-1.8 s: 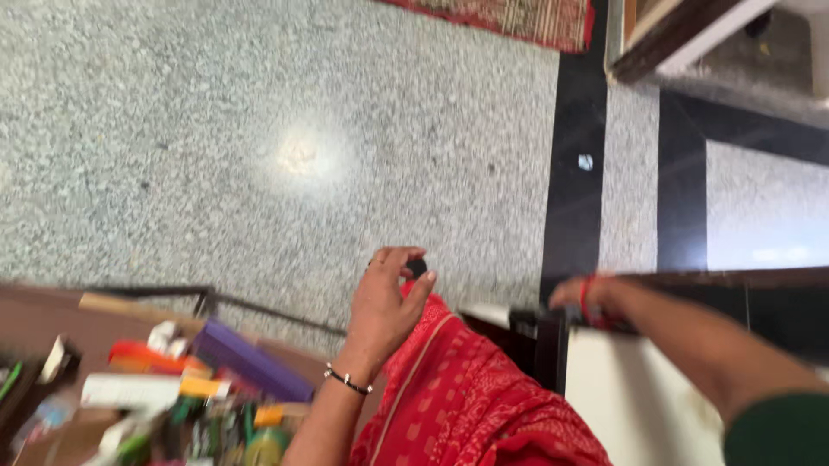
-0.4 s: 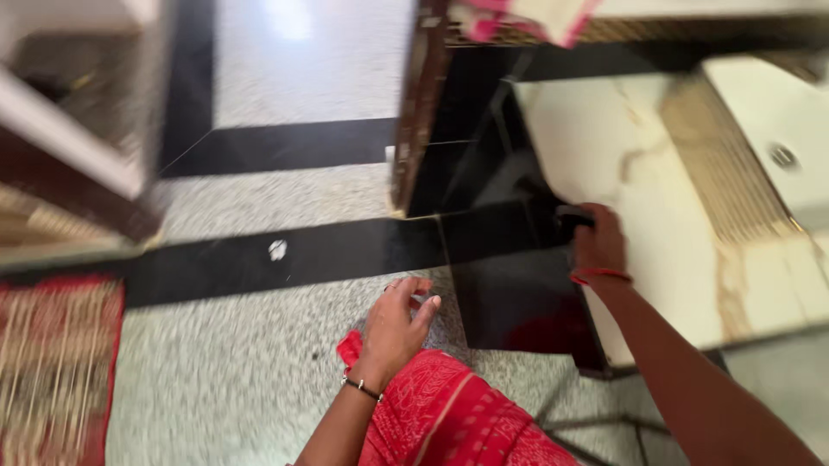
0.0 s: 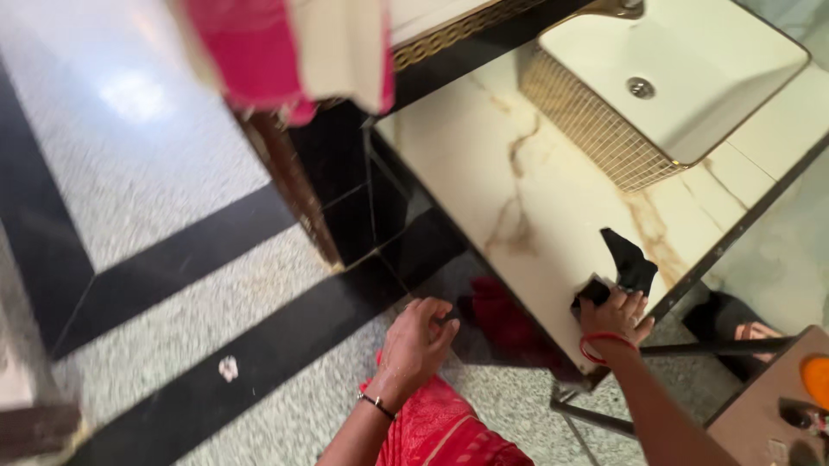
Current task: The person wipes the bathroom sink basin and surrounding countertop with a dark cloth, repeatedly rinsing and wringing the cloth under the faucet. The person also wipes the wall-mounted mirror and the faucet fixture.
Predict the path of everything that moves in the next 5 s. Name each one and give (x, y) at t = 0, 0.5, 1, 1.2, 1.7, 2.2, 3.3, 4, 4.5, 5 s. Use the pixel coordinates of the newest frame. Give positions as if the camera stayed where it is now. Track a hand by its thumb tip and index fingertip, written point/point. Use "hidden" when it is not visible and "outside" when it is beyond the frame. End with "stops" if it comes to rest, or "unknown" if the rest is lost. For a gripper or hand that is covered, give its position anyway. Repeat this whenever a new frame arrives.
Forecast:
dark grey-black cloth: (619, 272) (591, 186) (535, 165) (610, 244) (626, 216) (611, 181) (494, 91) (670, 256) (635, 291) (554, 211)
left hand: (455, 322)/(445, 308) (480, 228)/(479, 215) (507, 176)/(512, 170) (552, 204)/(558, 195) (584, 265)/(626, 250) (601, 216)/(620, 195) (494, 125)/(501, 103) (624, 285)/(665, 288) (609, 338)/(638, 317) (519, 254)/(547, 229)
right hand: (582, 295)/(624, 283) (552, 206)/(593, 186) (545, 195)/(556, 173) (594, 254)/(628, 253) (578, 271)/(628, 281) (570, 273)/(619, 285) (566, 286)/(616, 301) (628, 331)/(663, 358) (638, 370)/(662, 391) (568, 311)/(596, 334)

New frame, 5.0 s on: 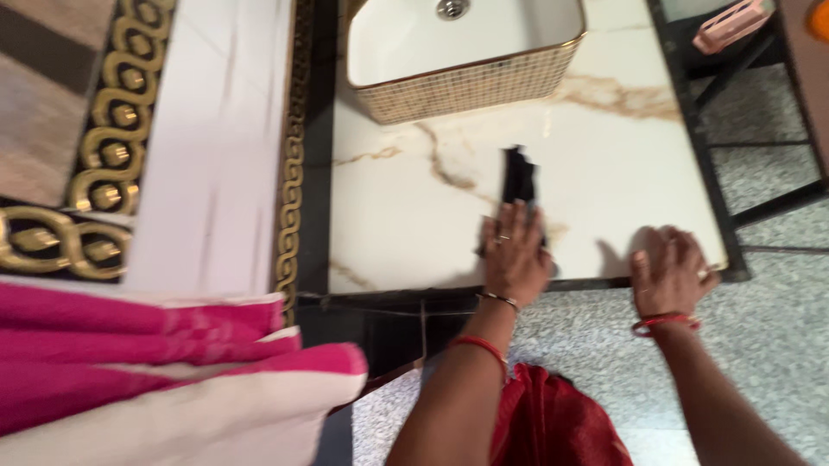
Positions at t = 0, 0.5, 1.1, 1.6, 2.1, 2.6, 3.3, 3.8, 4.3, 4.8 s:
dark grey-black cloth: (518, 192) (328, 212) (450, 208) (631, 188) (704, 157) (669, 220) (677, 230) (420, 209) (504, 264) (724, 242)
left hand: (544, 253)/(533, 210) (367, 251)/(344, 221) (526, 249)/(481, 211) (642, 237)/(662, 207) (717, 178)/(706, 154) (559, 222)/(565, 220) (435, 274)/(444, 255) (397, 298)/(396, 282) (460, 297)/(453, 273) (457, 253)/(462, 235)
right hand: (639, 246)/(663, 229) (621, 250)/(659, 216) (635, 234)/(649, 210) (693, 278)/(704, 263) (697, 159)/(711, 143) (655, 211)/(666, 219) (616, 236)/(638, 240) (379, 241)/(389, 230) (547, 269)/(532, 267) (762, 233)/(735, 234)

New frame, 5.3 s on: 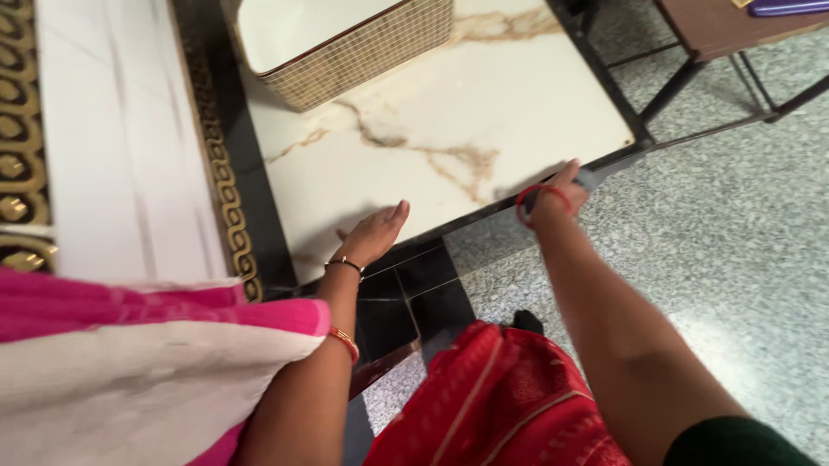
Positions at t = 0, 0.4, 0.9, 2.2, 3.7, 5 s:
dark grey-black cloth: (578, 183) (418, 253) hidden (435, 144) (251, 89) (276, 11)
left hand: (408, 200)/(402, 216) (385, 215)/(376, 200) (372, 237)/(356, 209) (347, 158)/(345, 162) (181, 83)/(199, 92) outside/(265, 3)
right hand: (576, 158)/(561, 182) (418, 229)/(417, 240) (346, 244)/(358, 241) (457, 108)/(426, 120) (273, 47)/(234, 65) outside

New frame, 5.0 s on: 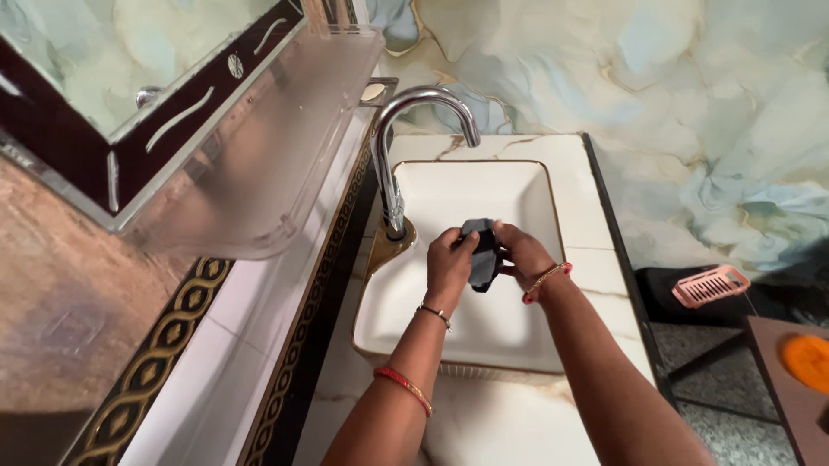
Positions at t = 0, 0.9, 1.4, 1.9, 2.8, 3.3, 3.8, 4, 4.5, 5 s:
dark grey-black cloth: (481, 252) (480, 257) (491, 235) (486, 198) (481, 196) (481, 206) (485, 197) (485, 195) (507, 209) (500, 186)
chrome faucet lever: (398, 205) (407, 190) (411, 182) (419, 179) stops
left hand: (476, 232)/(476, 244) (425, 170)/(395, 167) (440, 178)/(415, 162) (461, 243)/(441, 221) (488, 262)/(460, 241) (464, 227)/(464, 231) (481, 167)/(478, 170) (473, 157)/(470, 172) (501, 161)/(501, 179) (490, 162)/(494, 177)
right hand: (500, 222)/(485, 231) (507, 259)/(513, 246) (482, 212)/(493, 205) (476, 179)/(479, 169) (482, 177)/(476, 170) (473, 183)/(472, 176) (496, 195)/(499, 188) (503, 176)/(504, 178) (503, 151)/(514, 143) (506, 164)/(507, 165)

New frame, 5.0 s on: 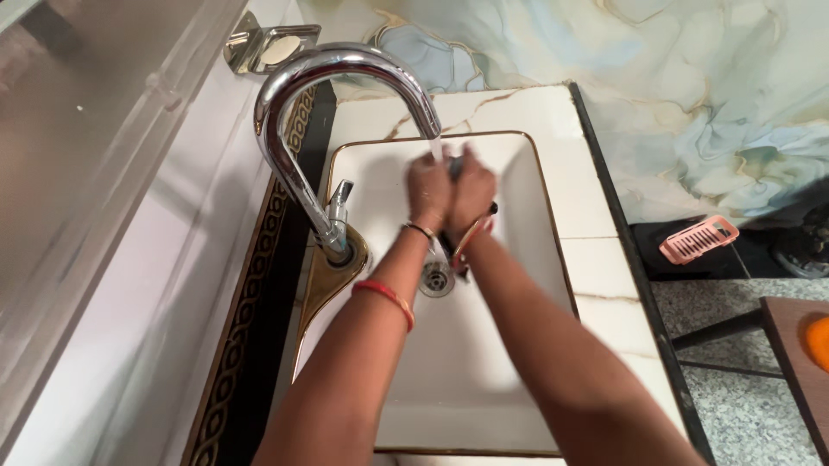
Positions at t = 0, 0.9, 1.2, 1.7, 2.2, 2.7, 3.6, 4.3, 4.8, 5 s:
dark grey-black cloth: (455, 181) (454, 216) (445, 203) (447, 191) (438, 217) (366, 197) (491, 282) (396, 352) (444, 255) (431, 232)
left hand: (441, 149)/(447, 167) (473, 143)/(449, 163) (398, 174)/(407, 197) (464, 187)/(470, 196) (420, 194)/(424, 198) (374, 219)/(373, 229) (468, 158)/(478, 184) (462, 172)/(468, 189) (444, 194)/(448, 194) (404, 176)/(411, 172)
right hand: (460, 155)/(462, 154) (454, 187)/(448, 181) (427, 186)/(439, 170) (441, 190)/(455, 193) (415, 170)/(433, 179) (365, 212)/(367, 209) (521, 321)/(511, 298) (381, 352)/(390, 353) (444, 211)/(447, 214) (430, 189)/(446, 185)

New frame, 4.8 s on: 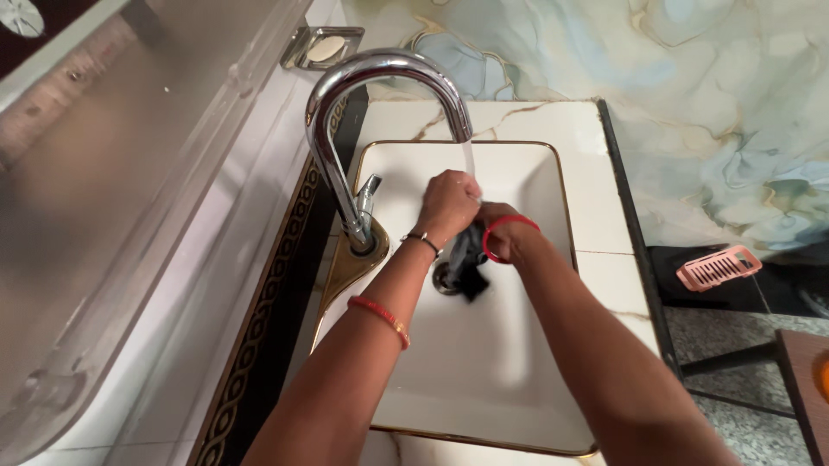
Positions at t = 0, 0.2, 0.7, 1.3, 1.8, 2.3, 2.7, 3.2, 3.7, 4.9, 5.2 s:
dark grey-black cloth: (465, 256) (456, 233) (457, 205) (445, 204) (464, 244) (460, 248) (458, 255) (473, 228) (494, 228) (405, 287) (411, 374)
left hand: (472, 196)/(476, 196) (435, 177)/(442, 173) (377, 175)/(368, 161) (385, 164)/(341, 164) (441, 226)/(474, 242) (440, 231)/(464, 220) (470, 272)/(479, 282) (490, 280)/(476, 276) (497, 292)/(467, 280) (427, 324)/(397, 305) (410, 318)/(378, 296)
right hand: (468, 214)/(470, 217) (456, 191)/(471, 189) (455, 167)/(466, 144) (448, 171)/(451, 157) (468, 220)/(462, 212) (505, 218)/(441, 196) (471, 177)/(427, 223) (450, 197)/(459, 236) (483, 207)/(478, 242) (432, 270)/(438, 270) (419, 273)/(417, 260)

